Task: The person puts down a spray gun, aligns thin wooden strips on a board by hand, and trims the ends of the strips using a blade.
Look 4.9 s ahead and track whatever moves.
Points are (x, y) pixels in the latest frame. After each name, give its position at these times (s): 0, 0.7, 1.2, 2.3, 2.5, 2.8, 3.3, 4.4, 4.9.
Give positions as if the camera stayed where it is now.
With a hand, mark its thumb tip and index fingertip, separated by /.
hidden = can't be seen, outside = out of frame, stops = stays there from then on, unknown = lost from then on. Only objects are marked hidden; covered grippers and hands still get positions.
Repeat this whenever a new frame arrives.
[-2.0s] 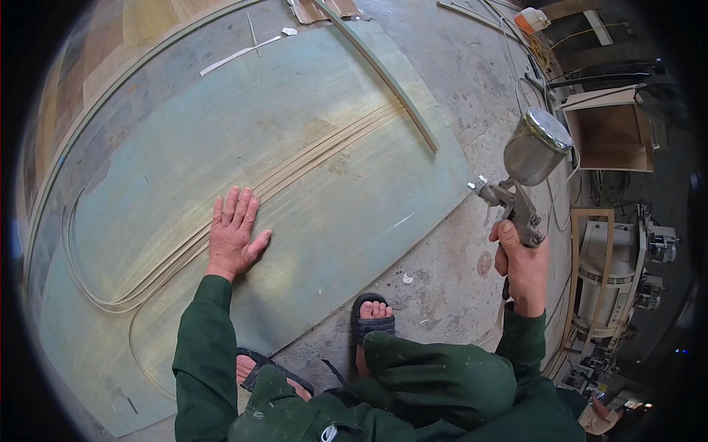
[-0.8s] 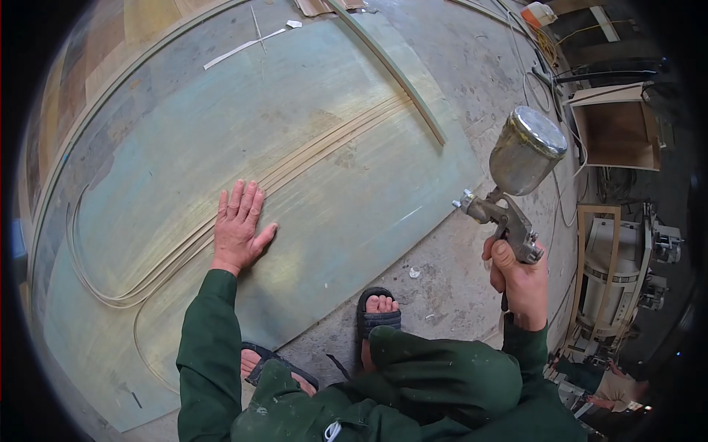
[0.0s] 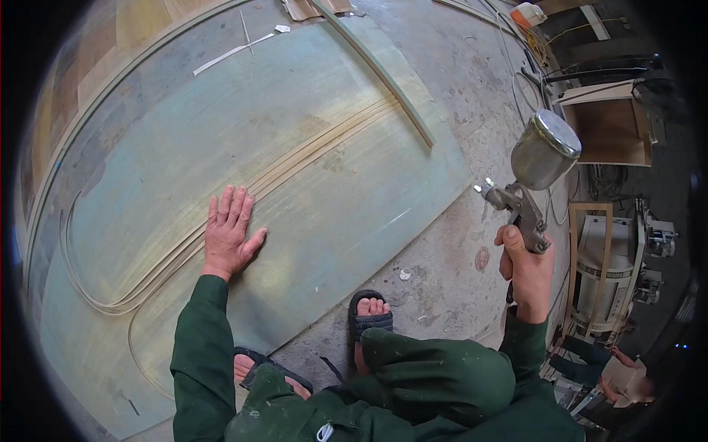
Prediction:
metal spray gun with cup: (531, 183) (475, 213) (528, 185) (482, 225) (502, 215) (527, 204) (540, 197) (504, 215) (528, 194)
right hand: (511, 222)/(502, 236) (463, 276)/(458, 254) (510, 220)/(499, 235) (473, 285)/(464, 259) (488, 268)/(480, 253) (509, 247)/(500, 257) (517, 232)/(509, 247) (490, 264)/(483, 254) (511, 236)/(503, 244)

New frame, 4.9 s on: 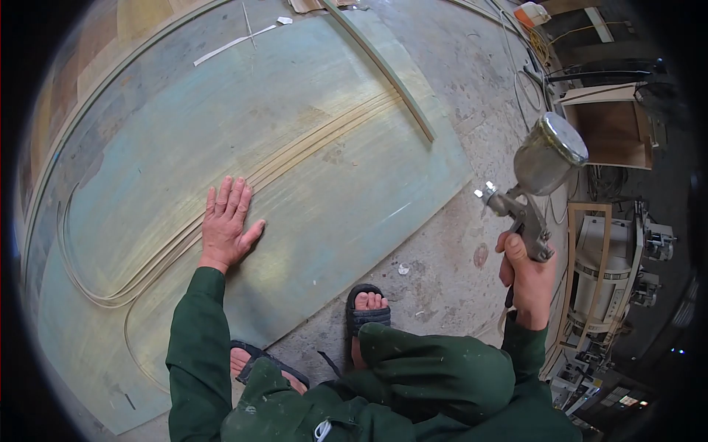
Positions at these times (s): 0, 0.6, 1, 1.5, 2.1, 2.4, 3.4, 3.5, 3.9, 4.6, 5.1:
metal spray gun with cup: (531, 189) (515, 193) (493, 193) (463, 156) (405, 375) outside (266, 264) stops
bundle of thin wooden strips: (252, 181) (253, 181) (254, 181) (204, 224) (183, 239) (171, 250) (174, 249) (174, 248) (151, 268) (156, 267) (140, 285)
right hand: (512, 231)/(504, 240) (495, 243)/(487, 233) (491, 244)/(482, 218) (457, 212)/(450, 206) (358, 417)/(374, 383) outside/(325, 435) (261, 316)/(257, 293) (226, 335)/(206, 316) (186, 262)/(179, 232) (184, 260)/(180, 232) (176, 255)/(179, 234)

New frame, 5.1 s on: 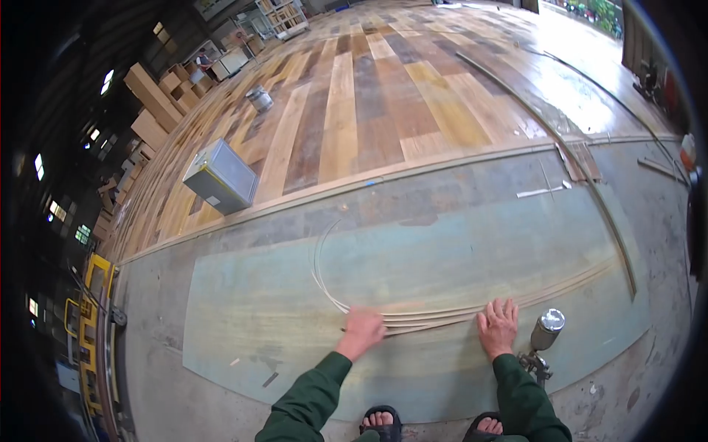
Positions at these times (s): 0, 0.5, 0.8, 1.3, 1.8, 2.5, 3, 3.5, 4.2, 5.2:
bundle of thin wooden strips: (431, 319) (437, 318) (439, 318) (437, 317) (459, 315) (432, 316) (429, 318) (434, 319) (445, 317) (453, 316)
left hand: (384, 330)/(377, 326) (406, 326)/(403, 324) (407, 329)/(405, 323) (388, 324)/(389, 317) (429, 331)/(432, 325) (383, 326)/(381, 323) (377, 330)/(375, 329) (377, 324)/(370, 319) (415, 336)/(414, 331) (441, 325)/(433, 331)

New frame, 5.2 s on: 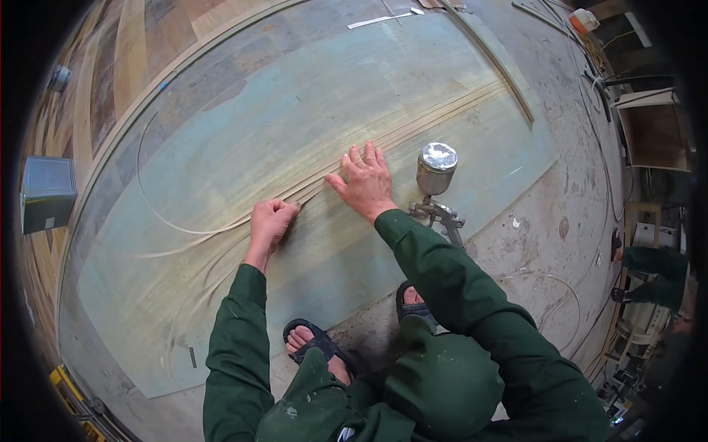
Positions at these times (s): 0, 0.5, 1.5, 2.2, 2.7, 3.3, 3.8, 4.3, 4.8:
bundle of thin wooden strips: (306, 188) (309, 186) (288, 199) (295, 196) (292, 198) (294, 198) (293, 197) (297, 195) (301, 192)
left hand: (297, 204)/(291, 216) (295, 205)/(287, 215) (283, 225)/(268, 203) (277, 221)/(272, 207) (273, 221)/(269, 212) (271, 214)/(267, 217) (270, 214)/(270, 210) (279, 222)/(277, 199) (287, 222)/(284, 199)

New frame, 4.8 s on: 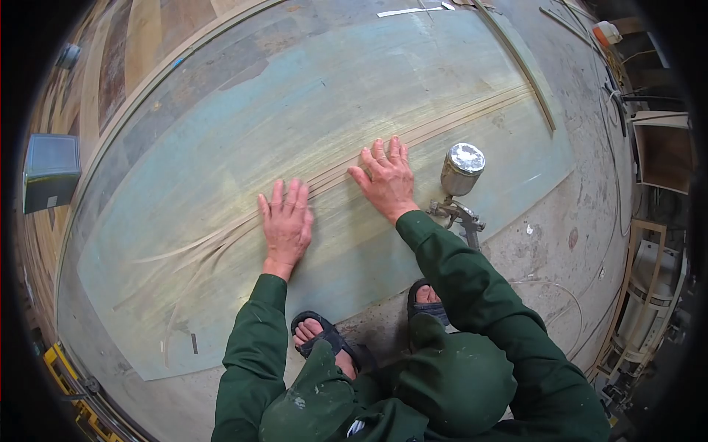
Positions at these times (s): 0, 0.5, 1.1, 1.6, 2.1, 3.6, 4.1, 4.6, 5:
metal spray gun with cup: (457, 193) (457, 193) (456, 194) (594, 205) (605, 203) (588, 219) (606, 220) (557, 245) (560, 246)
bundle of thin wooden strips: (321, 182) (333, 176) (339, 172) (339, 173) (338, 174) (333, 176) (335, 176) (325, 180) (329, 177)
right hand: (351, 170)/(364, 150) (387, 207)/(391, 179) (457, 232)/(456, 231) (579, 236)/(565, 220) (588, 227)/(576, 219) (572, 260)/(560, 250) (588, 253)/(578, 246) (543, 302)/(532, 284) (545, 302)/(534, 286)

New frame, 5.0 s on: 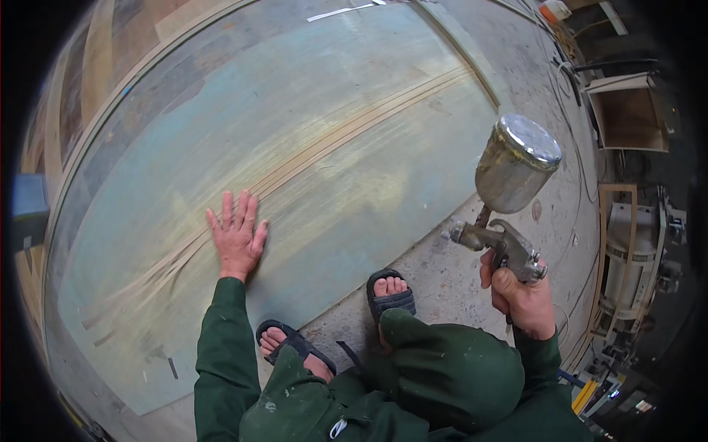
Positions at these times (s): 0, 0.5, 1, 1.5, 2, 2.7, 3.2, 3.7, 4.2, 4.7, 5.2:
metal spray gun with cup: (501, 209) (560, 191) (548, 203) (479, 226) (542, 203) (540, 209) (483, 223) (541, 207) (485, 211) (560, 179) (560, 179)
right hand: (495, 272)/(483, 257) (543, 231)/(533, 226) (533, 254)/(523, 244) (480, 296)/(471, 271) (528, 254)/(521, 244) (526, 261)/(518, 249) (481, 294)/(473, 261) (526, 264)/(521, 244) (480, 287)/(474, 240) (543, 218)/(534, 216) (553, 226)/(544, 228)

